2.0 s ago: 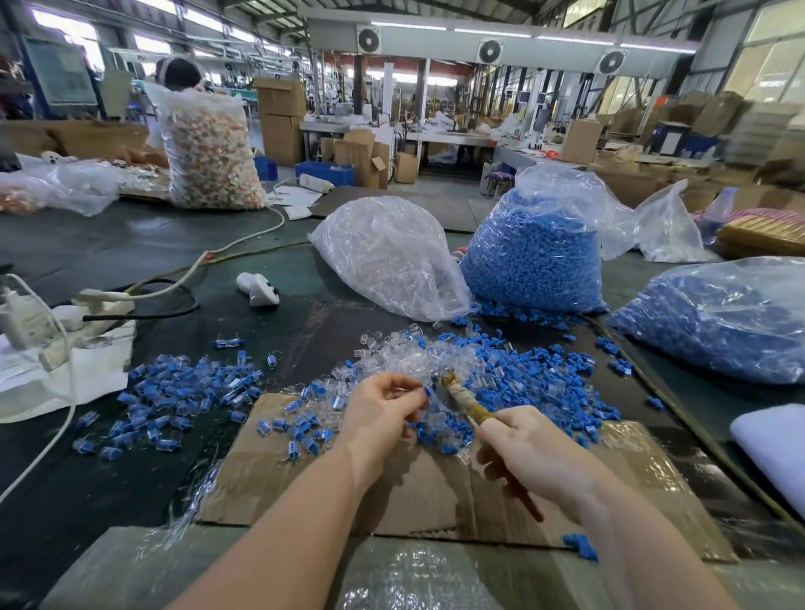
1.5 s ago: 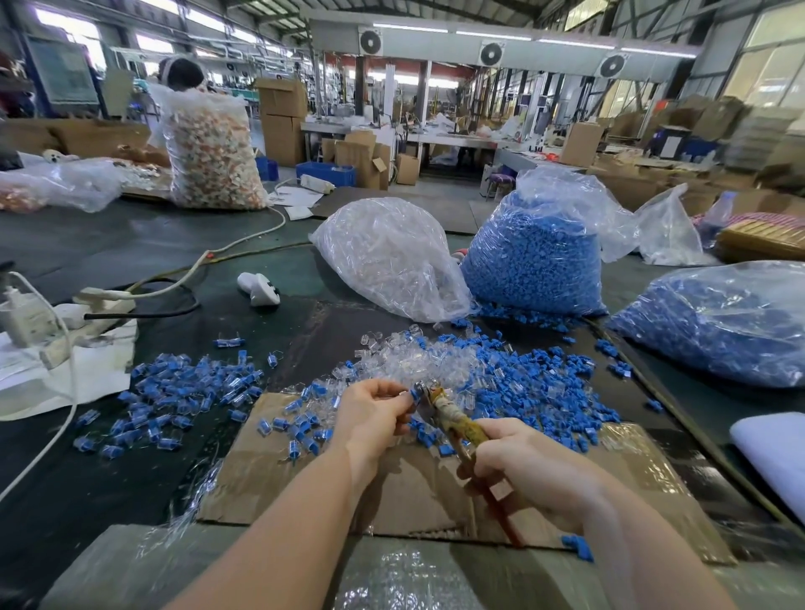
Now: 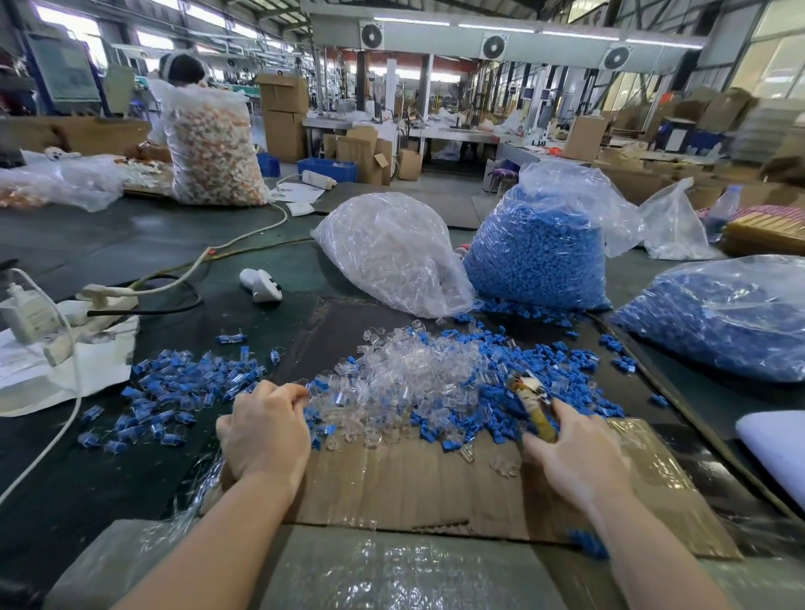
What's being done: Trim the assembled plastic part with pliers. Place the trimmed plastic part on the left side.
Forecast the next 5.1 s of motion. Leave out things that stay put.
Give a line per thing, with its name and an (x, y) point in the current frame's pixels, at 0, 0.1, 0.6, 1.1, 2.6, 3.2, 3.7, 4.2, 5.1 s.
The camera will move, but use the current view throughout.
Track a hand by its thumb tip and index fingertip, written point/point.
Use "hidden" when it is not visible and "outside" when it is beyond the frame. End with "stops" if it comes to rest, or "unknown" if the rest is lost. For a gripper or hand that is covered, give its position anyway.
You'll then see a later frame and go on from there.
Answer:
pliers with red and taped handles: (540, 418) (547, 417) (545, 418) (556, 427) stops
left hand: (296, 388)/(302, 379) (300, 390)/(302, 380) (442, 435)/(454, 414) (450, 437)/(455, 411) (428, 439)/(434, 440) (430, 432)/(435, 420) (418, 429)/(429, 424) (432, 441)/(441, 432) (429, 436)/(438, 429)
right hand: (519, 427)/(553, 397) (528, 425)/(565, 397) (527, 421)/(564, 391) (490, 420)/(496, 420) (470, 441)/(470, 436) (467, 448)/(466, 440) (457, 437)/(452, 443) (446, 437)/(445, 447) (446, 443)/(458, 447)

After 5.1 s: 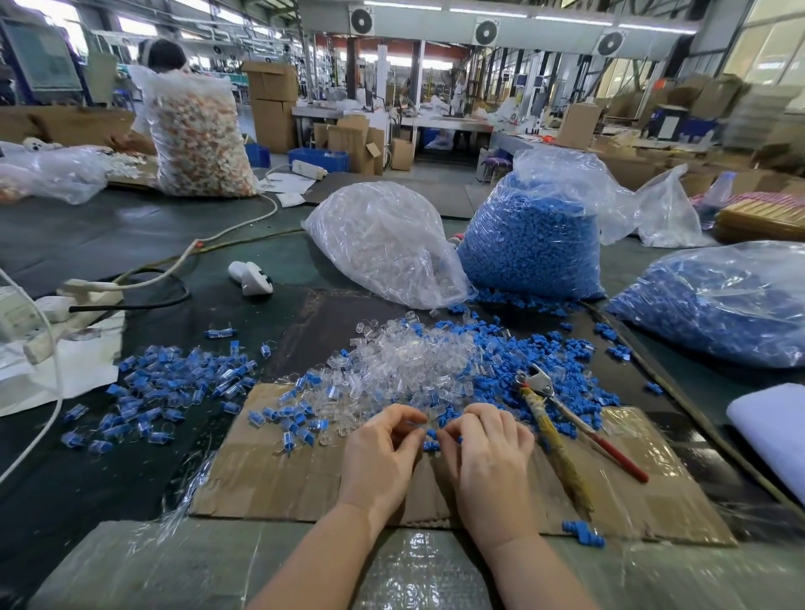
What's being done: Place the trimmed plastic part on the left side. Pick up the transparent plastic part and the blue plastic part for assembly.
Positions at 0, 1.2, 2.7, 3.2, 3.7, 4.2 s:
pliers with red and taped handles: (552, 420) (552, 420) (541, 418) (469, 440) stops
small transparent plastic part: (428, 425) (427, 426) (424, 426) (414, 396) stops
small blue plastic part: (434, 431) (431, 430) (428, 430) (418, 398) stops
left hand: (423, 429)/(433, 422) (429, 427)/(435, 423) (421, 428)/(428, 419) (409, 400)/(411, 391) stops
right hand: (440, 436)/(452, 439) (427, 446)/(432, 431) (536, 419)/(568, 434) (470, 476)/(473, 486) (486, 492)/(470, 484) (480, 486)/(461, 480)

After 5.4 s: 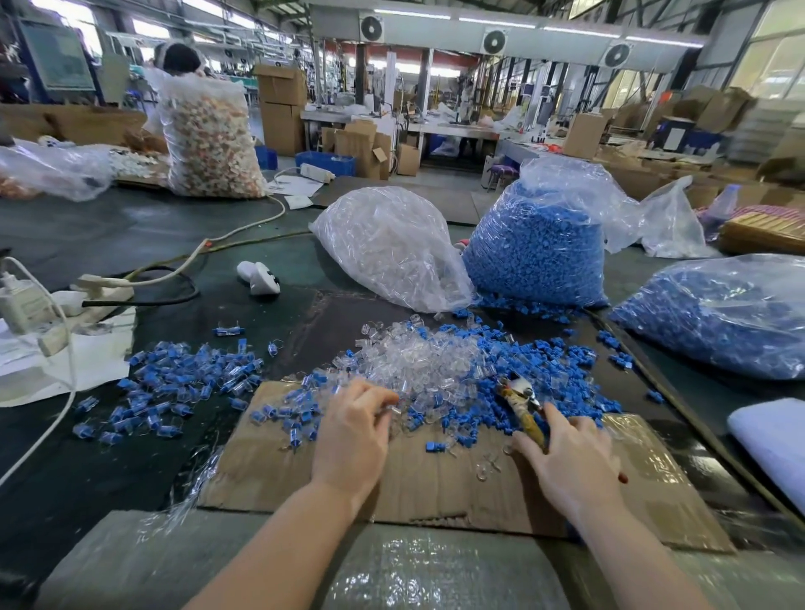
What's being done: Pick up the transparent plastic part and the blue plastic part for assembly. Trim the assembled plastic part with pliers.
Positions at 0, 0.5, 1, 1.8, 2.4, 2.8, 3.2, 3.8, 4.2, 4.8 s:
pliers with red and taped handles: (528, 418) (533, 425) (533, 425) (533, 425) (533, 425) (533, 425) (533, 425) (533, 425) (526, 414) (488, 411)
small transparent plastic part: hidden hidden hidden (419, 424) (421, 427) (424, 431) (425, 432) (425, 432) (425, 433) (415, 407)
small blue plastic part: hidden hidden hidden (445, 428) (431, 430) (431, 433) (430, 434) (429, 437) (429, 437) (419, 410)
left hand: (393, 407)/(399, 390) (417, 415)/(417, 386) (416, 417)/(421, 396) (420, 420)/(426, 412) (419, 429)/(428, 424) (422, 429)/(431, 423) (421, 429)/(433, 427) (427, 434)/(431, 429) (425, 435)/(429, 430) (414, 411)/(414, 406)
right hand: (515, 421)/(552, 389) (441, 469)/(434, 458) (445, 457)/(438, 431) (449, 438)/(448, 437) (434, 435)/(441, 447) (428, 443)/(437, 439) (425, 450)/(426, 430) (425, 448)/(429, 425) (522, 418)/(563, 396) (486, 433)/(499, 446)

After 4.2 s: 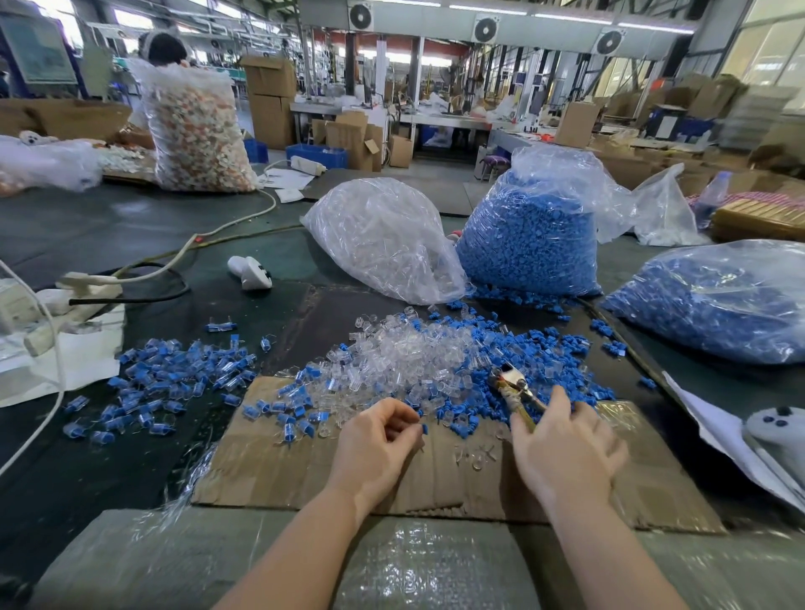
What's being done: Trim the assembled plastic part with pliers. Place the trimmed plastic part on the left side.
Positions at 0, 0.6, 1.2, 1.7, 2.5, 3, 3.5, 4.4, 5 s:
pliers with red and taped handles: (521, 404) (483, 402) (453, 428) (451, 428) (498, 414) (535, 416) (535, 393) (543, 422) (543, 422)
small transparent plastic part: (420, 425) (410, 400) (402, 388) (400, 388) hidden hidden hidden hidden hidden
small blue plastic part: (424, 429) (413, 402) (406, 390) (404, 389) hidden hidden hidden hidden hidden
left hand: (420, 427)/(424, 422) (408, 403)/(408, 399) (397, 396)/(399, 391) (393, 393)/(397, 390) (305, 376)/(309, 366) (379, 394)/(383, 377) (468, 440)/(471, 418) (418, 428)/(421, 395) (418, 417)/(424, 422)
right hand: (516, 408)/(557, 385) (481, 424)/(494, 436) (467, 477)/(467, 462) (464, 478)/(464, 468) (496, 438)/(507, 392) (518, 422)/(556, 398) (499, 410)/(505, 386) (465, 439)/(459, 437) (458, 426)/(453, 421)

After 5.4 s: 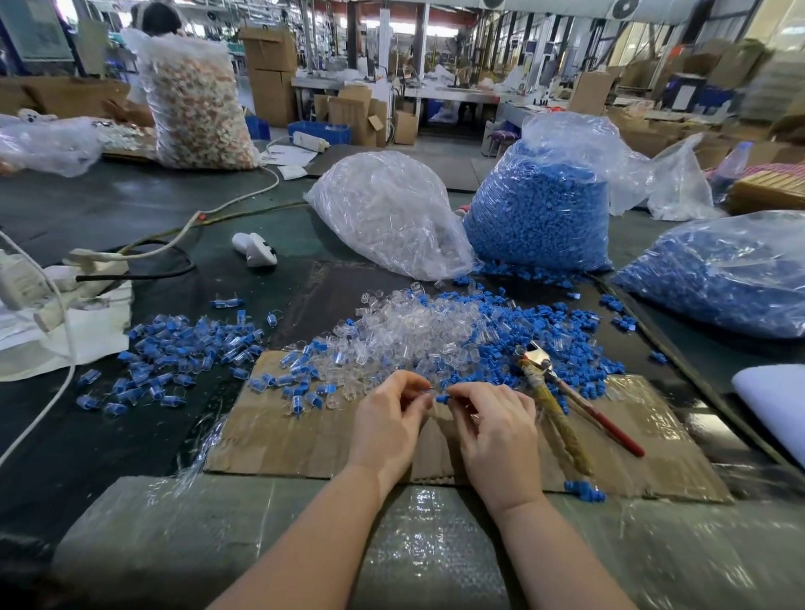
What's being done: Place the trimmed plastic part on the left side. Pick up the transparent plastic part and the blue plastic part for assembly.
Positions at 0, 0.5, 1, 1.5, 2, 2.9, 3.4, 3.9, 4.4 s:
pliers with red and taped handles: (551, 395) (551, 395) (551, 395) (551, 395) (547, 386) (481, 386) (469, 401) (470, 398) (499, 375)
small transparent plastic part: (433, 394) (435, 400) (436, 400) (438, 399) (435, 400) (424, 371) (420, 368) (421, 362) hidden
small blue plastic part: (443, 397) (441, 401) (441, 403) (442, 403) (440, 404) (428, 373) (424, 369) (425, 365) hidden
left hand: (429, 393)/(436, 388) (433, 401)/(440, 397) (432, 398)/(442, 397) (438, 400)/(440, 398) (435, 402)/(439, 398) (424, 376)/(424, 369) (414, 370)/(417, 366) (416, 367)/(419, 363) (382, 353)/(384, 349)
right hand: (453, 403)/(450, 396) (449, 401)/(449, 406) (440, 414)/(441, 400) (438, 415)/(440, 397) (537, 392)/(572, 400) (479, 407)/(491, 424) (477, 447)/(475, 436) (474, 432)/(468, 437) (492, 410)/(491, 364)

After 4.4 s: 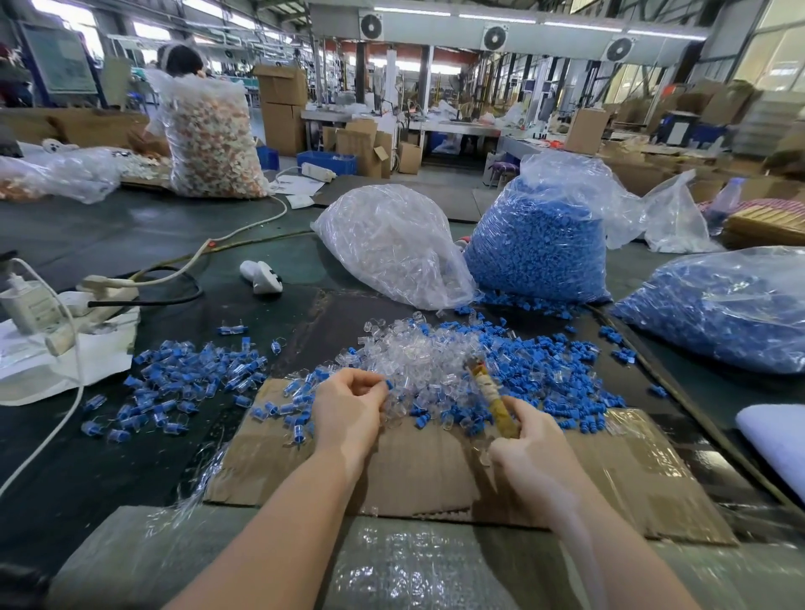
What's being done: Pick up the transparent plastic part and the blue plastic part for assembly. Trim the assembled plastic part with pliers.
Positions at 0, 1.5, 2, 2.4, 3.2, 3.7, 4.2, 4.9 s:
pliers with red and taped handles: (497, 407) (550, 416) stops
left hand: (382, 383)/(384, 379) (424, 415)/(420, 380) (427, 419)/(427, 382) (438, 428)/(447, 402) (451, 434)/(450, 411) (458, 444)/(467, 430) (438, 431)/(440, 428) (433, 429)/(439, 417)
right hand: (490, 443)/(490, 396) (452, 411)/(454, 393) (463, 437)/(452, 421) (445, 441)/(440, 411) (456, 449)/(450, 427) (496, 428)/(500, 389) (507, 435)/(508, 389) (482, 419)/(479, 404)

